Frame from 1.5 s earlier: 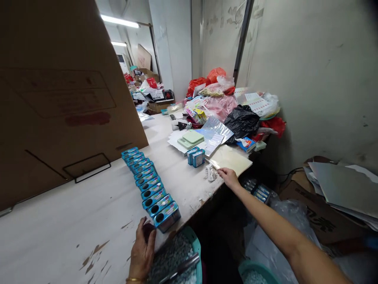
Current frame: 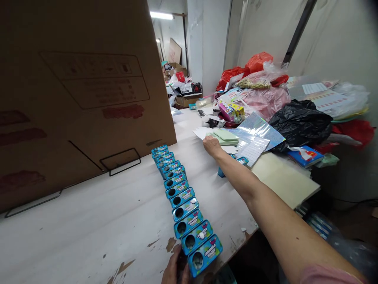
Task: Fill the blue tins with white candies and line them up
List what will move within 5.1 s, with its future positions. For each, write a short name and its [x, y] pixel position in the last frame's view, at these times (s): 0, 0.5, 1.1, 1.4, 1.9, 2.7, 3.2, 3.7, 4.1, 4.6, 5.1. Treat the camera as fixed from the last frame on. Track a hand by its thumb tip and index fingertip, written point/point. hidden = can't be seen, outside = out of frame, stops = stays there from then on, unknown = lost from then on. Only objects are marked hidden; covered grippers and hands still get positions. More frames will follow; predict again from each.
stack of flat white carton blanks: [204, 134] [190, 128] hidden hidden outside outside outside stops
right hand: [207, 142]/[205, 143] [204, 124]/[203, 127] unknown

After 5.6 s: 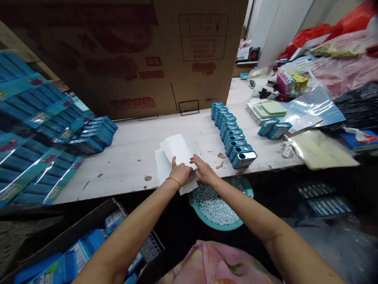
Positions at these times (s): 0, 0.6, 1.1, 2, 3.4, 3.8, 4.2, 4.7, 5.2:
blue and white folding display tray: [181, 153] [182, 161] [186, 171] [195, 205] [184, 193] [178, 168] [178, 163] [178, 162] [188, 165]
left hand: [190, 174]/[190, 175] [191, 182]/[193, 183] [184, 168]/[183, 164] [182, 174]/[181, 178] [179, 171]/[175, 163] [187, 189]/[184, 178] [179, 177]/[177, 165] [180, 175]/[176, 178] [173, 168]/[175, 170]
right hand: [200, 171]/[189, 164] [202, 161]/[195, 158] [189, 147]/[190, 141] [193, 170]/[189, 165] [191, 167]/[189, 165] [197, 158]/[198, 155] [194, 155]/[199, 151] [190, 172]/[189, 171] [190, 146]/[182, 148]

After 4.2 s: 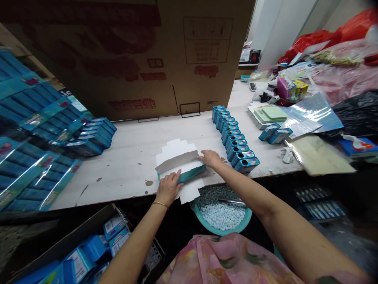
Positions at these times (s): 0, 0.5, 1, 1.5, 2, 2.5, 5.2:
blue and white folding display tray: [180, 168] [181, 166] [192, 170] [188, 168] [187, 171] [188, 177] [167, 162]
bunch of four blue tins: [90, 141] [90, 141] [90, 141] [90, 141] [90, 141] [90, 141] [117, 163]
pair of blue tins: [104, 125] [104, 125] [104, 125] [104, 125] [104, 125] [104, 125] [118, 147]
left hand: [181, 182]/[180, 170] [182, 180]/[178, 183] [175, 173]/[178, 175] [184, 180]/[180, 179] [185, 180]/[180, 182] [173, 173]/[174, 173] [97, 169]/[110, 163]
right hand: [197, 160]/[201, 156] [192, 177]/[191, 176] [194, 151]/[185, 153] [199, 174]/[199, 173] [199, 178]/[200, 176] [192, 161]/[191, 163] [126, 154]/[130, 149]

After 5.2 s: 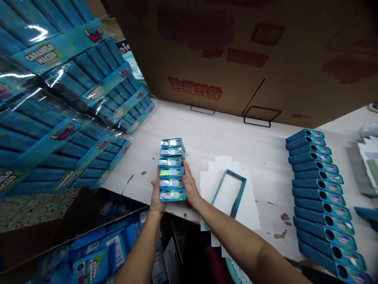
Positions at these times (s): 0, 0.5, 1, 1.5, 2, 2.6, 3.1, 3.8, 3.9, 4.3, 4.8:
bunch of four blue tins: [172, 179] [173, 178] [195, 197] [238, 195] [242, 198] [240, 199] [242, 189] stops
pair of blue tins: [172, 148] [174, 148] [174, 148] [174, 148] [174, 148] [174, 148] [174, 148] [174, 148] [177, 149] [179, 153] [207, 236]
left hand: [152, 179]/[162, 166] [162, 173]/[161, 165] [182, 182]/[185, 169] [241, 181]/[239, 169] [236, 182]/[233, 170] [233, 199]/[228, 185] [235, 207]/[230, 190] [193, 167]/[172, 146] [183, 160]/[167, 136] [188, 163]/[177, 147] [208, 256]/[222, 237]

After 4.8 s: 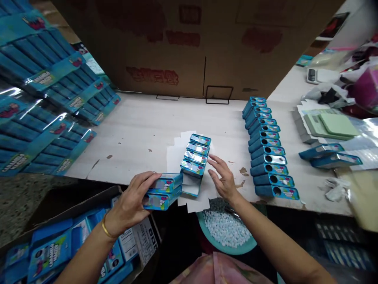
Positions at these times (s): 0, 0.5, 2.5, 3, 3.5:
pair of blue tins: [162, 191] [187, 184] [215, 188] stops
left hand: [156, 199]/[161, 175] [181, 198]/[188, 177] unknown
right hand: [210, 171]/[205, 159] [236, 249]/[230, 237] outside outside outside

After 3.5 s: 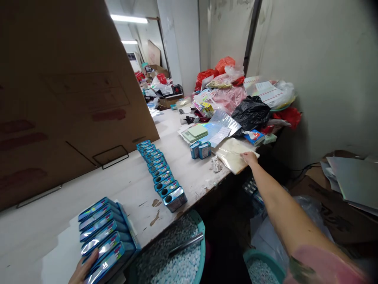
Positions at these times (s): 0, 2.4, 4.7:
clear plastic sleeve: [236, 154] [245, 152] outside
right hand: [240, 154]/[241, 156] [248, 144]/[244, 146] outside/[109, 278]

